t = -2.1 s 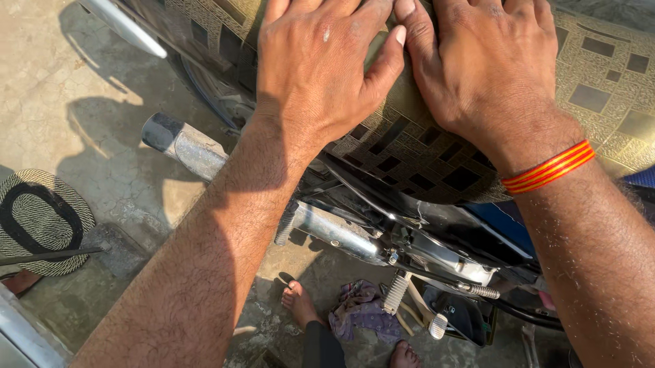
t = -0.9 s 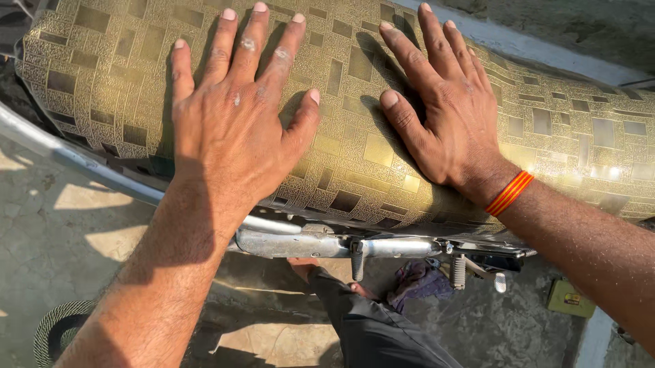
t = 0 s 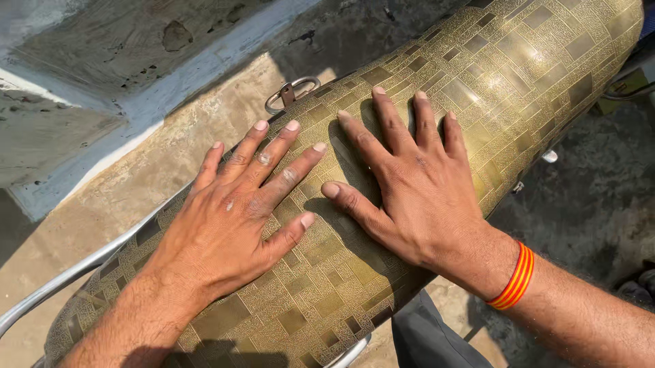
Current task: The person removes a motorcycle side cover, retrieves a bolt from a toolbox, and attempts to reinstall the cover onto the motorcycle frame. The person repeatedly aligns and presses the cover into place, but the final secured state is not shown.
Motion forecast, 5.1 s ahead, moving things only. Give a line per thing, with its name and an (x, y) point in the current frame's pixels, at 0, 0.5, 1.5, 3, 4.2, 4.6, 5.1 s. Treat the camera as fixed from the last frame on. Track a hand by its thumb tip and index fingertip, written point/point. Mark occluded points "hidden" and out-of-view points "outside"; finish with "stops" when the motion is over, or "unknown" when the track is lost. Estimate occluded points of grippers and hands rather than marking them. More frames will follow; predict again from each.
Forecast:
spark plug: hidden hidden hidden hidden outside outside (369, 8)
left hand: (314, 217)/(318, 151) (365, 214)/(391, 154) (490, 177)/(485, 94) outside (350, 2)/outside (339, 38)/(339, 25) (331, 47)/(333, 35)
right hand: (332, 189)/(344, 118) (388, 183)/(425, 127) (459, 144)/(514, 115) (427, 30)/(481, 24) (366, 51)/(387, 42) (344, 72)/(358, 58) (344, 49)/(354, 47)

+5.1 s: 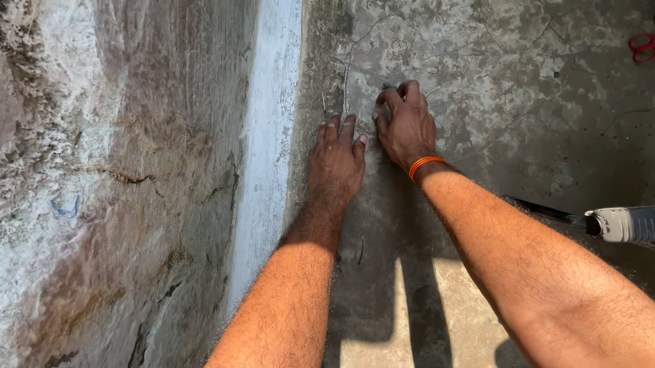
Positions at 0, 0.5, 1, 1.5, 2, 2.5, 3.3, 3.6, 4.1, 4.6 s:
spark plug: (390, 89) (403, 111) (377, 244) hidden hidden hidden hidden hidden hidden hidden
left hand: (363, 134)/(349, 112) (360, 139)/(345, 119) (373, 176)/(358, 145) unknown
right hand: (376, 111)/(384, 94) (402, 104)/(405, 102) (397, 140)/(372, 143) unknown

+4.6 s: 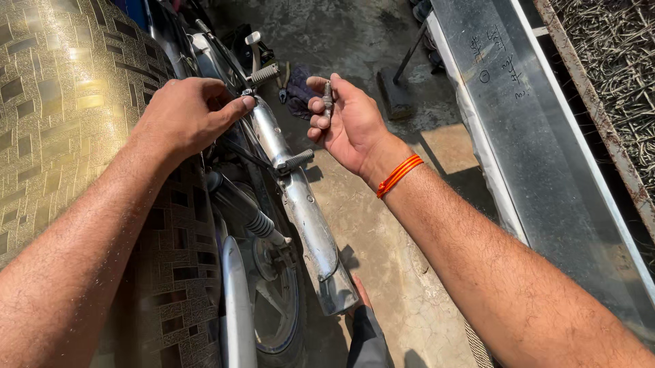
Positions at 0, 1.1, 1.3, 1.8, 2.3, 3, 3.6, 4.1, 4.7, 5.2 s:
spark plug: (327, 99) outside outside outside outside outside outside outside outside outside
left hand: (253, 100)/(231, 104) outside outside outside outside outside outside outside outside outside
right hand: (333, 75)/(313, 83) outside outside outside outside outside outside outside outside outside

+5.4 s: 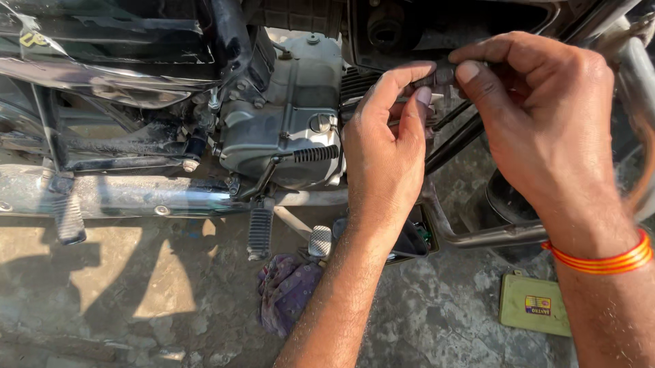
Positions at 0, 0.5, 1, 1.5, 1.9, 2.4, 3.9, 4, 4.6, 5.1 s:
spark plug: (446, 75) (457, 73) (501, 64) (488, 65) (497, 41) outside (465, 3) (468, 15) (484, 15) hidden
left hand: (428, 87)/(431, 61) (436, 89)/(444, 59) (457, 70)/(470, 45) (367, 43)/(380, 27) (402, 47)/(392, 12) (437, 33)/(434, 5) (432, 9)/(423, 10) (432, 13)/(420, 15) (420, 17)/(429, 5) (418, 35)/(421, 11)
right hand: (470, 58)/(467, 45) (472, 76)/(472, 57) (524, 69)/(527, 45) (494, 70)/(512, 44) (498, 54)/(518, 35) (472, 15)/(496, 5) (462, 34)/(465, 20) (471, 30)/(473, 19) (479, 31)/(491, 14) (465, 14)/(468, 6)

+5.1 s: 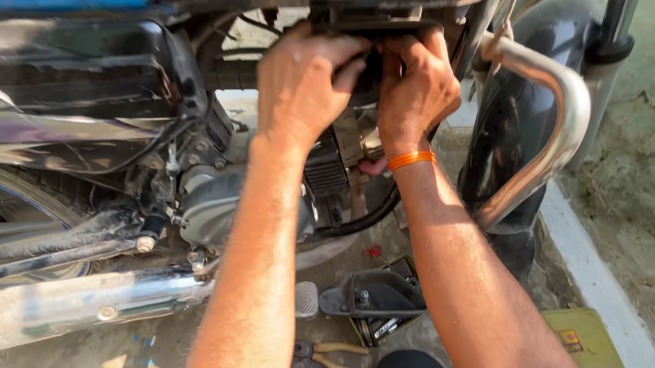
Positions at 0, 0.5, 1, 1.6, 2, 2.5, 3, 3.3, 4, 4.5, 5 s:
black plastic side cover: (374, 293) (374, 293) (374, 293) (375, 298) (369, 298) (414, 334) (362, 273) (346, 219) (362, 186) (381, 153) (400, 133)
left hand: (358, 67)/(356, 48) (362, 64)/(351, 56) (416, 163)/(406, 159) (386, 257)/(380, 251) (387, 266)/(386, 256) (397, 255)/(395, 237) (196, 193)/(289, 164) (236, 198)/(260, 156) (195, 161)/(232, 166) (207, 146)/(252, 159) (367, 142)/(382, 123)
right hand: (390, 47)/(390, 39) (373, 87)/(388, 57) (370, 266)/(366, 242) (370, 323)/(365, 263) (377, 321)/(372, 270) outside/(407, 278) (392, 312)/(367, 193) (364, 262)/(347, 156) (406, 243)/(465, 183) (429, 172)/(430, 152) (440, 142)/(436, 132)

